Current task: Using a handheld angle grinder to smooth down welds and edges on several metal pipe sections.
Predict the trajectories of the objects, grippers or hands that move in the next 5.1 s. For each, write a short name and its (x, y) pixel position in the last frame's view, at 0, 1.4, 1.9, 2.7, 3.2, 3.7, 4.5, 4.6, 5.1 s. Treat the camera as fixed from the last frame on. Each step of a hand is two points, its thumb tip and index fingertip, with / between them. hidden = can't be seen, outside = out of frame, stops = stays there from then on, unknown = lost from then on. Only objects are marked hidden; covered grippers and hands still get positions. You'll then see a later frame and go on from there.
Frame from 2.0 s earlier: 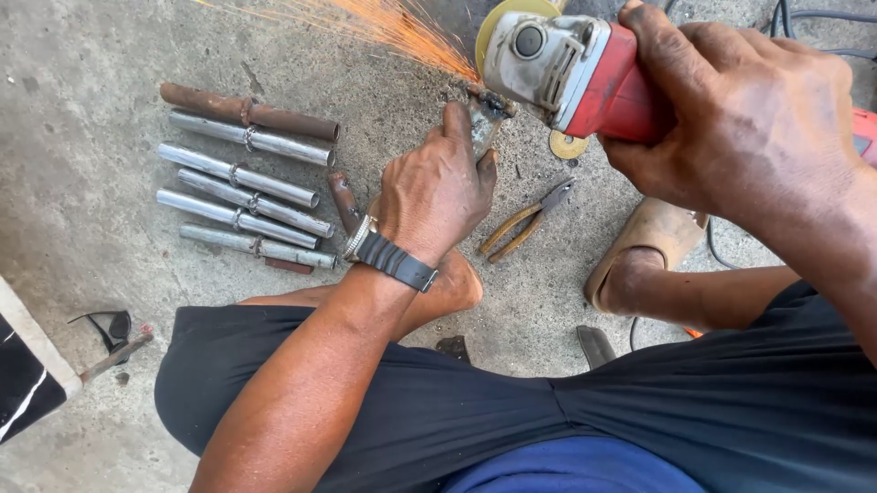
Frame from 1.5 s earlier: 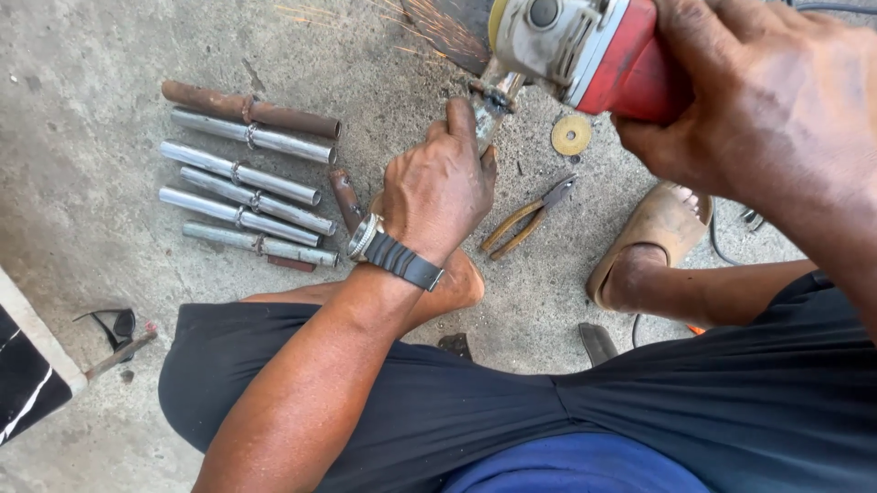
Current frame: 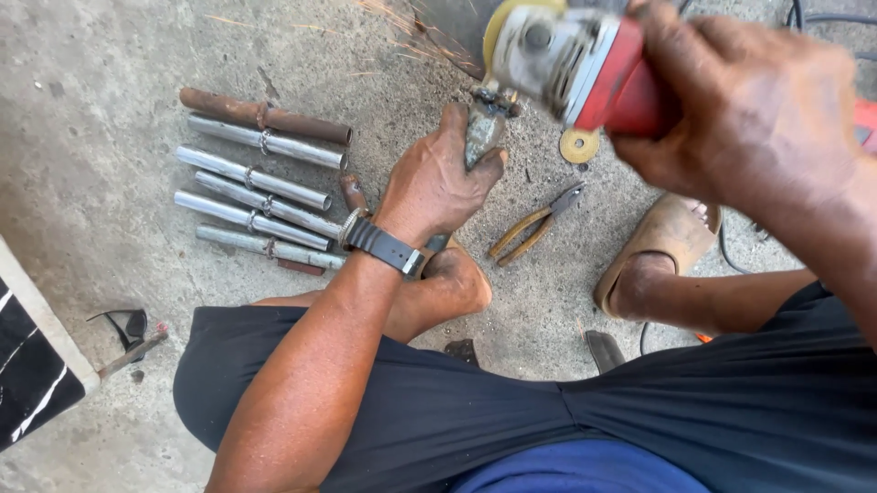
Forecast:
red angle grinder: (633, 82) (660, 57) (651, 71) (644, 80) (726, 9) (707, 29) (669, 58) (647, 73) (646, 75)
left hand: (498, 152)/(469, 136) (503, 155)/(494, 141) (500, 157)/(474, 136) (486, 154)/(469, 136) (480, 147)/(455, 129) (498, 156)/(465, 125) (497, 155)/(472, 137) (497, 156)/(471, 144) (499, 157)/(473, 145)
right hand: (627, 122)/(640, 13) (649, 101)/(675, 0) (644, 122)/outside (633, 117)/outside (693, 61)/outside (689, 80)/(743, 22) (663, 91)/(704, 39) (642, 117)/outside (639, 115)/(656, 2)

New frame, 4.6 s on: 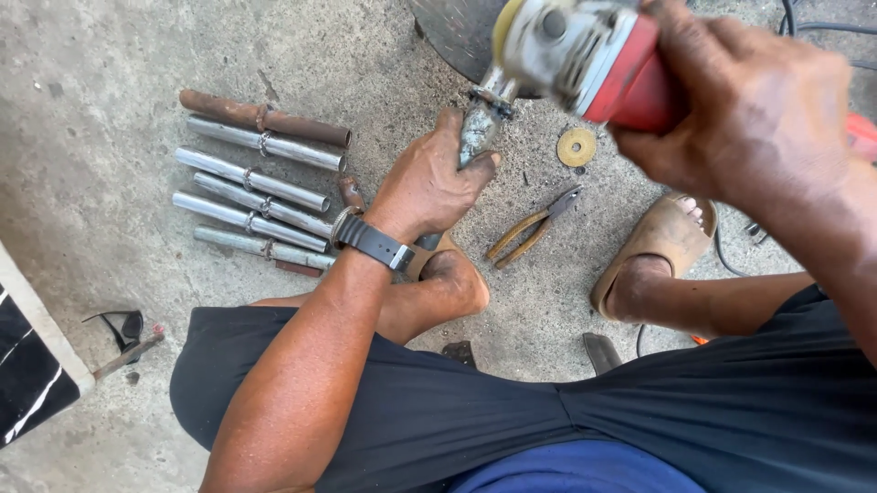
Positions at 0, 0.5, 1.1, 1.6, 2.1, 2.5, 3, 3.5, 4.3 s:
red angle grinder: (641, 77) (641, 78) (635, 95) (681, 33) (664, 53) (664, 53) (634, 108) (645, 82) (646, 81)
left hand: (495, 157)/(469, 145) (496, 158)/(471, 146) (487, 155)/(469, 142) (496, 157)/(475, 147) (497, 154)/(484, 152) (492, 157)/(469, 134) (487, 159)/(462, 137) (488, 156)/(460, 135) (491, 157)/(459, 101)
right hand: (636, 120)/(652, 2) (634, 118)/(650, 8) (624, 131)/(642, 12) (663, 84)/(719, 6) (643, 106)/outside (649, 102)/outside (628, 147)/(643, 29) (631, 128)/(654, 9) (642, 130)/(655, 13)

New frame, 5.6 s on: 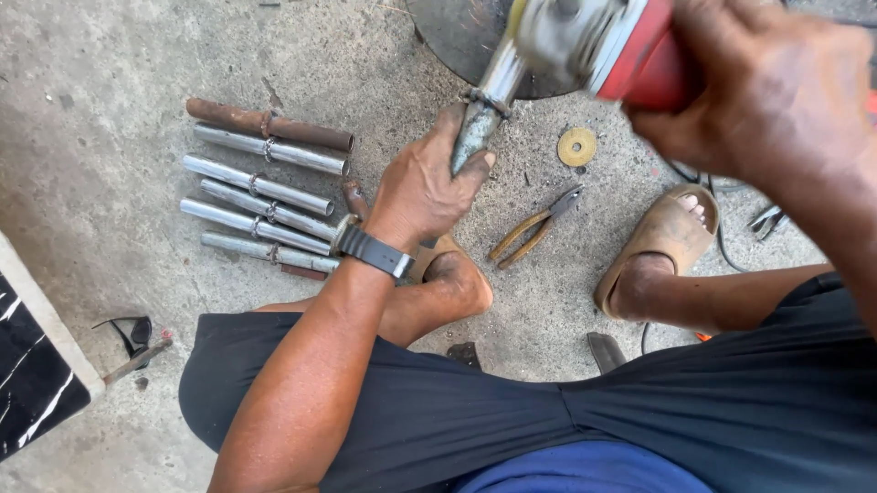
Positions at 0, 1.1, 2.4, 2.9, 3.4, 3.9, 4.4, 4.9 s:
red angle grinder: (658, 55) (636, 93) (635, 90) (652, 68) (673, 39) (701, 12) (710, 11) (695, 31)
left hand: (489, 151)/(472, 136) (495, 167)/(468, 127) (493, 165)/(461, 130) (484, 163)/(459, 129) (488, 166)/(458, 126) (489, 159)/(453, 110) (494, 176)/(470, 132) (491, 175)/(464, 126)
right hand: (647, 105)/(678, 15) (625, 131)/(639, 20) (632, 129)/(636, 16) (648, 126)/outside (666, 86)/(705, 11) (695, 55)/outside (700, 50)/outside (686, 82)/(733, 4)

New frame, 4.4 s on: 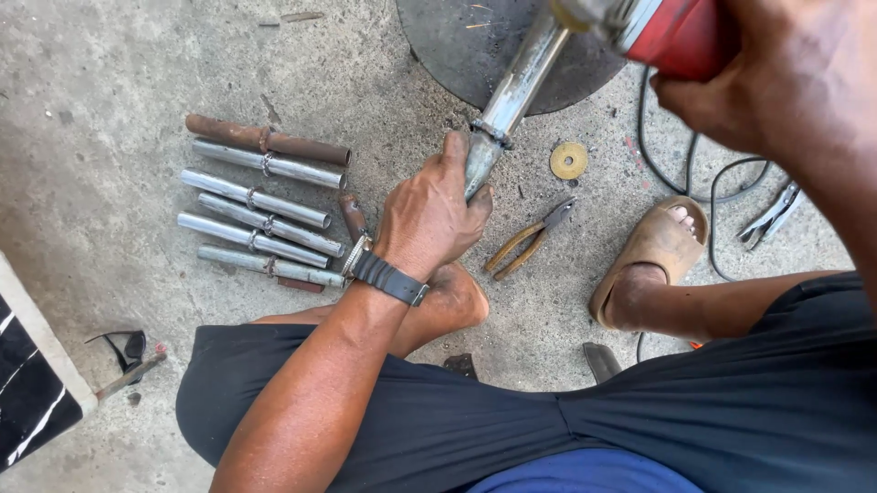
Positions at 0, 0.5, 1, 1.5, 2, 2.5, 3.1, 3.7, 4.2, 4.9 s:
red angle grinder: (689, 33) (675, 52) (652, 76) (637, 94) (626, 113) (703, 32) (695, 42) (638, 105) (660, 68) (681, 48)
left hand: (487, 190)/(463, 148) (484, 189)/(457, 142) (486, 187)/(457, 159) (483, 184)/(471, 180) (474, 184)/(468, 185) (487, 177)/(458, 165) (492, 181)/(461, 164) (488, 187)/(461, 160) (488, 194)/(463, 164) (496, 186)/(468, 178)
right hand: (681, 69)/(717, 10) (669, 100)/(710, 27) (644, 127)/outside (622, 138)/(637, 18) (612, 150)/(615, 45) (683, 74)/(722, 16) (687, 88)/(730, 16) (641, 158)/(642, 34) (657, 119)/(672, 13) (665, 102)/(707, 31)

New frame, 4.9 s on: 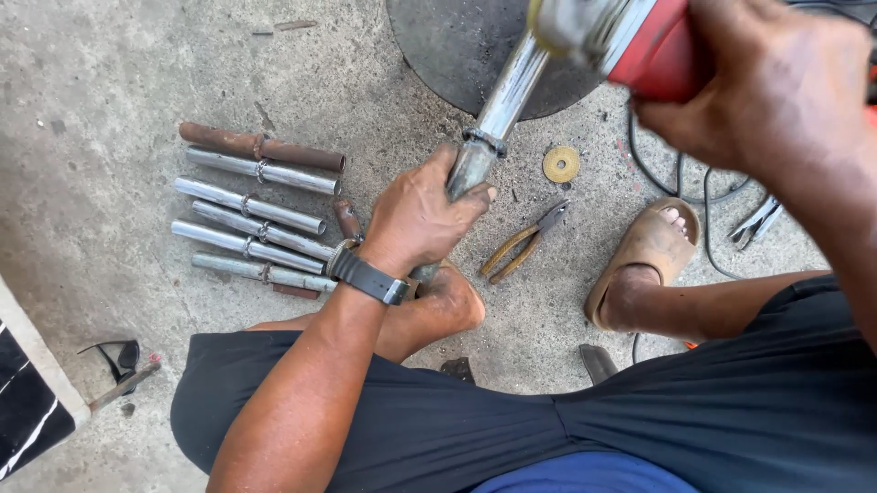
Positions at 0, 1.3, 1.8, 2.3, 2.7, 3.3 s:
red angle grinder: (666, 52) hidden hidden (784, 37) (724, 52) (660, 88)
welded galvanized steel pipe: (482, 142) hidden hidden (474, 132) (483, 124) (481, 132)

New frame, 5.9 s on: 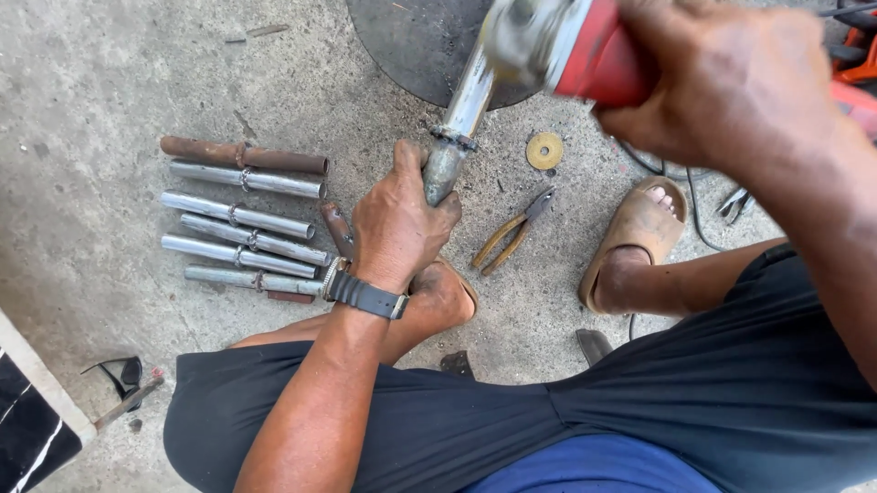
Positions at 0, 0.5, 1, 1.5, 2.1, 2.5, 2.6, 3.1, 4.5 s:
red angle grinder: hidden hidden (626, 24) (570, 83) (580, 72) (578, 79) (599, 39) outside (784, 104)
welded galvanized steel pipe: (454, 138) (452, 140) (451, 142) (438, 145) (438, 146) (436, 147) (437, 145) (446, 92) (538, 113)
left hand: (456, 198)/(426, 165) (448, 198)/(422, 162) (456, 196)/(429, 175) (445, 194)/(421, 175) (442, 199)/(423, 176) (438, 195)/(425, 184) (438, 194)/(430, 184) (458, 153)/(425, 128) (711, 247)/(819, 202)

